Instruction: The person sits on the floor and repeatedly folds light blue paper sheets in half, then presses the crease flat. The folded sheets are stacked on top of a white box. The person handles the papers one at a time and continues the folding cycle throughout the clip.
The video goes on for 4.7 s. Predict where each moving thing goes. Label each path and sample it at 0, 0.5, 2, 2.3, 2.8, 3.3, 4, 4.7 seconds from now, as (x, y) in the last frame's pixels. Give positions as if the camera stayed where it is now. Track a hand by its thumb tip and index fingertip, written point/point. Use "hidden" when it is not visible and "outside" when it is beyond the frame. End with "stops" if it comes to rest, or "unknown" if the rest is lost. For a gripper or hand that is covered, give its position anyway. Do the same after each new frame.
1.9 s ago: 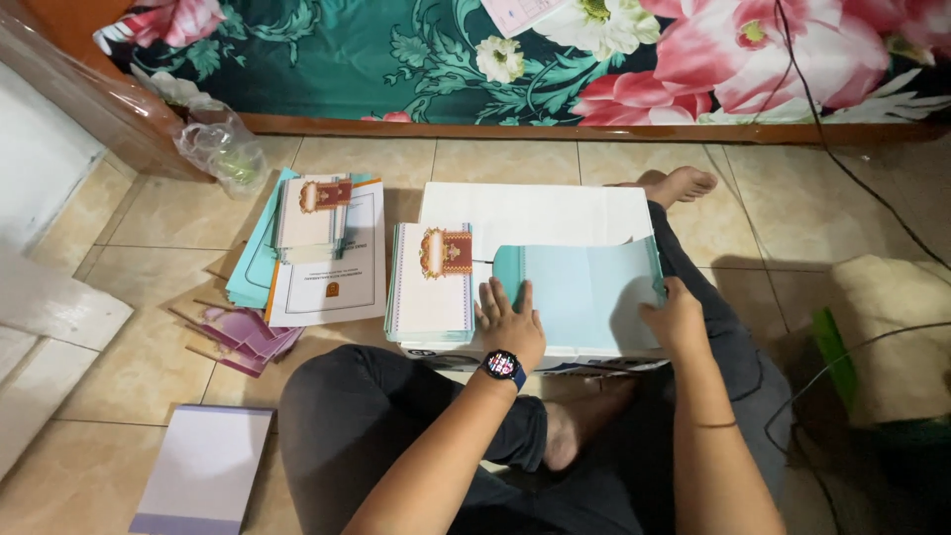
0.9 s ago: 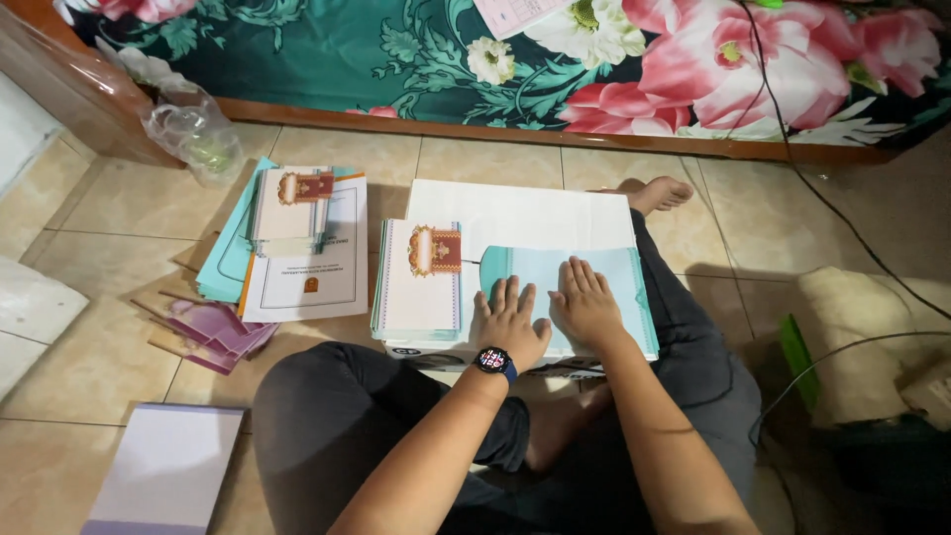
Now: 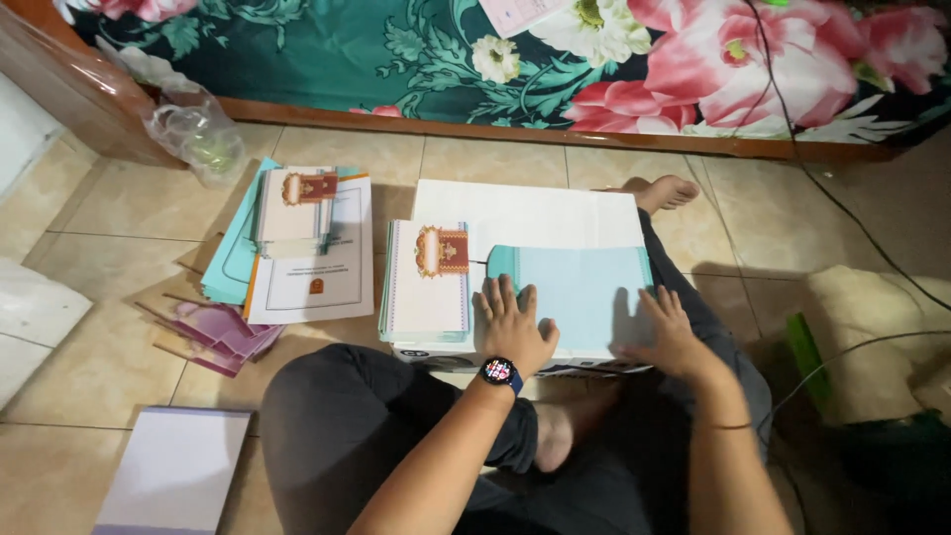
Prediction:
light blue folding card: (429, 278) (429, 278) (429, 278) (429, 278) (429, 278) (430, 278) (520, 265) (553, 286)
left hand: (550, 321)/(529, 287) (549, 317)/(527, 290) (542, 323)/(518, 290) (542, 325)/(518, 293) (408, 321)/(385, 321) (404, 308)/(382, 308) (546, 341)/(531, 337) (542, 296)/(539, 293)
right hand: (624, 354)/(643, 292) (633, 347)/(639, 319) (559, 281)/(583, 258) (576, 340)/(588, 300) (459, 336)/(455, 311) (465, 348)/(453, 322) (532, 268)/(527, 288) (560, 285)/(568, 269)

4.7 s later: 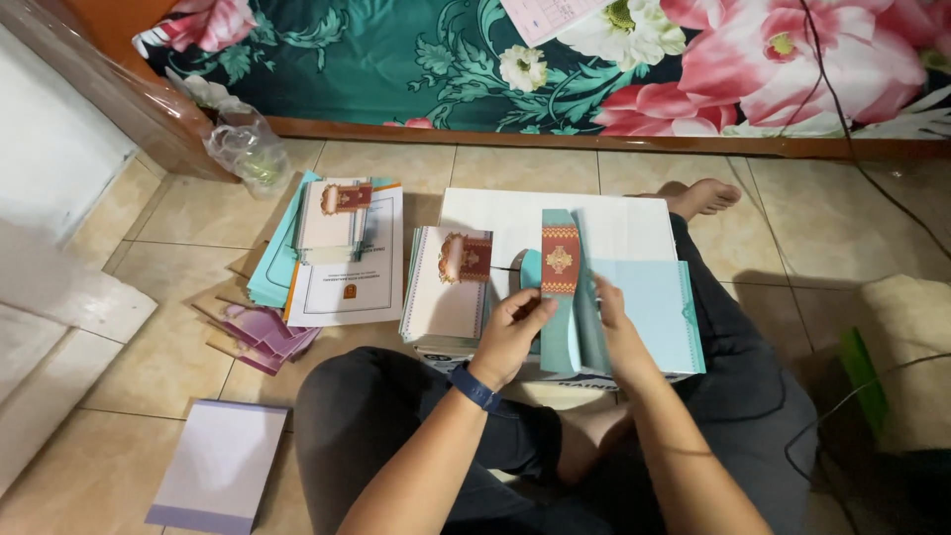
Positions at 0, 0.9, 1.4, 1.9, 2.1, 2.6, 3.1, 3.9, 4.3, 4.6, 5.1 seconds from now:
light blue folding card: (572, 293) (623, 295) (613, 308) (605, 308) (602, 309) stops
left hand: (560, 303)/(559, 300) (546, 284)/(524, 264) (535, 313)/(522, 289) (549, 307)/(529, 287) (556, 321)/(572, 300) (583, 332)/(568, 298) (583, 326)/(561, 292) (579, 325)/(555, 290) (576, 329)/(558, 300) (488, 303)/(488, 289) (430, 310)/(406, 299)
right hand: (579, 292)/(591, 276) (677, 311)/(697, 298) (664, 334)/(694, 296) (667, 335)/(683, 303) (662, 334)/(674, 299) (593, 298)/(607, 272) (590, 296)/(605, 270) (619, 301)/(664, 282) (609, 308)/(653, 288) (578, 316)/(590, 293) (461, 349)/(472, 312)

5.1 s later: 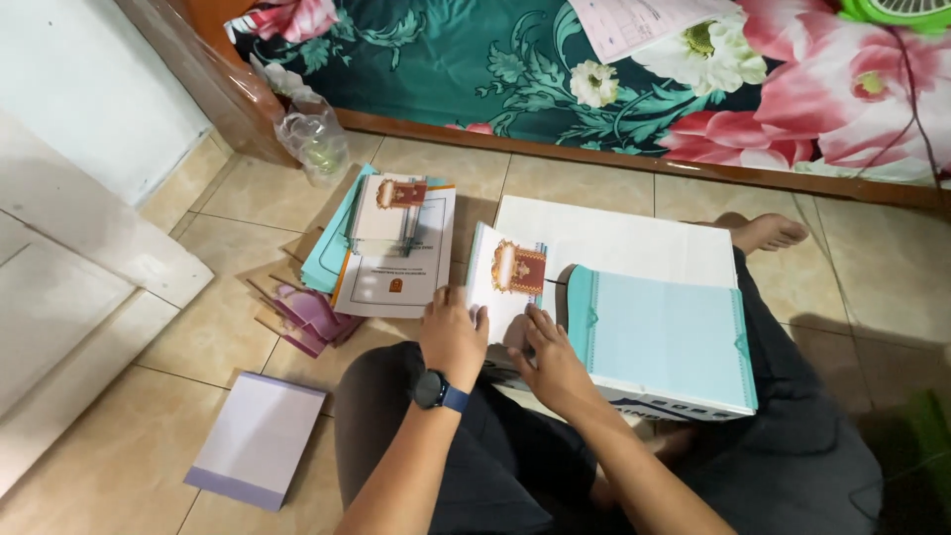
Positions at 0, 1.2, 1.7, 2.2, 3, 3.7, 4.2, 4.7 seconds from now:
light blue folding card: (505, 284) (662, 309) (670, 322) (664, 329) stops
left hand: (483, 309)/(461, 295) (656, 319)/(613, 294) (586, 313)/(566, 277) (600, 328)/(567, 306) (609, 346)/(621, 324) (640, 357)/(621, 315) (630, 349)/(616, 313) (631, 350)/(611, 312)
right hand: (509, 351)/(523, 317) (651, 342)/(657, 355) (722, 349)/(739, 345) (722, 355)/(740, 341) (722, 361)/(749, 332) (643, 324)/(654, 301) (640, 320)/(652, 293) (685, 311)/(709, 288)

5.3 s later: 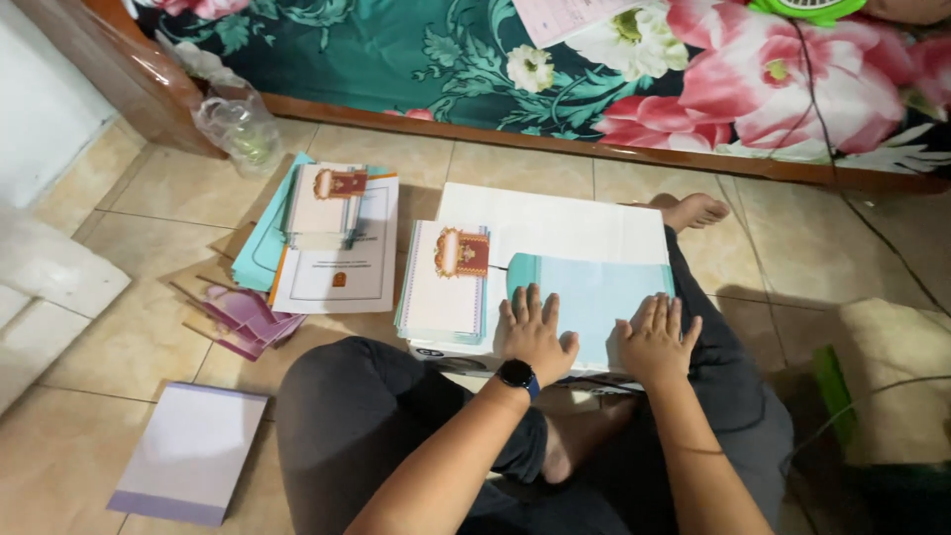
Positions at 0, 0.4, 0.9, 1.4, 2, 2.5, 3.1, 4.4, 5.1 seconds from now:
light blue folding card: (447, 278) (447, 278) (447, 278) (452, 280) (517, 257) (593, 278) (591, 276) (598, 309) (596, 313)
left hand: (575, 332)/(552, 297) (554, 354)/(555, 354) (421, 311)/(405, 311) (411, 304)/(405, 305) (548, 330)/(545, 313) (558, 307)/(560, 310) (581, 293)/(550, 275) (549, 320)/(528, 296) (570, 335)/(561, 303)
right hand: (624, 318)/(654, 299) (593, 330)/(593, 315) (464, 340)/(465, 309) (467, 344)/(463, 308) (554, 282)/(528, 285) (613, 316)/(608, 295) (595, 321)/(590, 310) (659, 335)/(673, 321) (615, 343)/(616, 310)

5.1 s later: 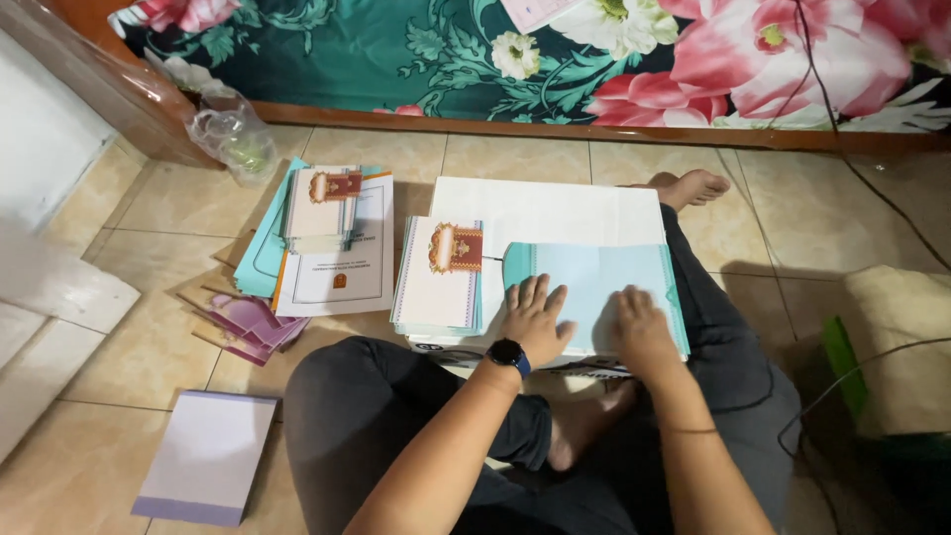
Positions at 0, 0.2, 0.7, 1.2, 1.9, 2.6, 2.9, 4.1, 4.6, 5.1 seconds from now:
light blue folding card: (440, 273) (440, 273) (440, 273) (440, 273) (440, 273) (440, 273) (445, 267) (621, 256) (600, 253) (585, 251)
left hand: (570, 322)/(561, 289) (580, 328)/(563, 289) (578, 323)/(547, 284) (577, 322)/(548, 282) (576, 323)/(552, 285) (550, 320)/(558, 312) (437, 300)/(401, 298) (605, 282)/(595, 256) (570, 274)/(555, 251) (576, 277)/(551, 312)
right hand: (619, 327)/(617, 294) (583, 314)/(592, 282) (582, 285)/(589, 254) (606, 324)/(631, 289) (584, 299)/(589, 270) (589, 318)/(590, 298) (456, 324)/(481, 281) (621, 281)/(629, 252) (588, 298)/(593, 265) (621, 293)/(622, 261)

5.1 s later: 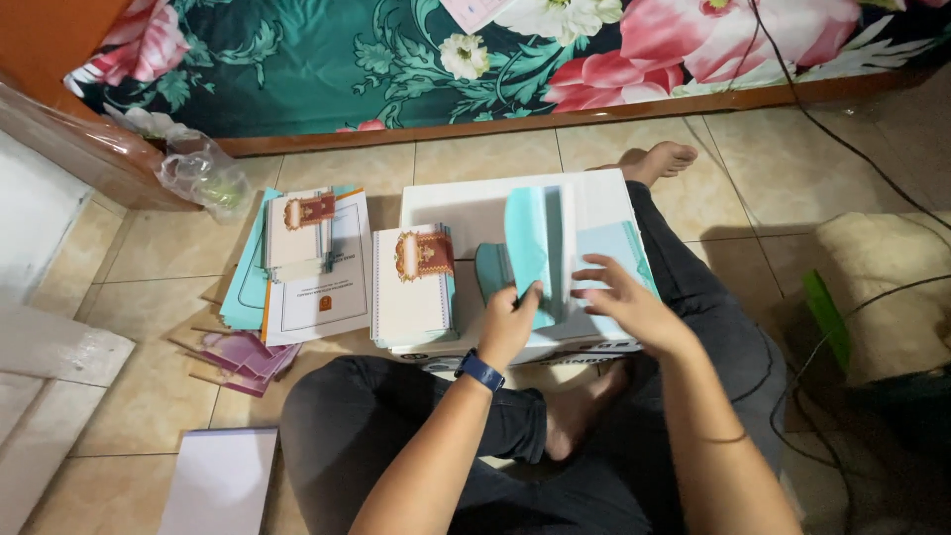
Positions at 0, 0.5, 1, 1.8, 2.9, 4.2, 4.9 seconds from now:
light blue folding card: (544, 253) (559, 282) (566, 290) (563, 295) (563, 294) (560, 295) (560, 301)
left hand: (542, 279)/(521, 318) (497, 312)/(472, 266) (516, 320)/(491, 297) (512, 327)/(488, 301) (529, 323)/(496, 300) (567, 333)/(540, 300) (543, 321)/(527, 292)
right hand: (584, 289)/(585, 256) (622, 300)/(633, 276) (628, 302)/(643, 273) (613, 307)/(641, 275) (615, 296)/(651, 268) (617, 297)/(654, 276) (545, 297)/(550, 264)

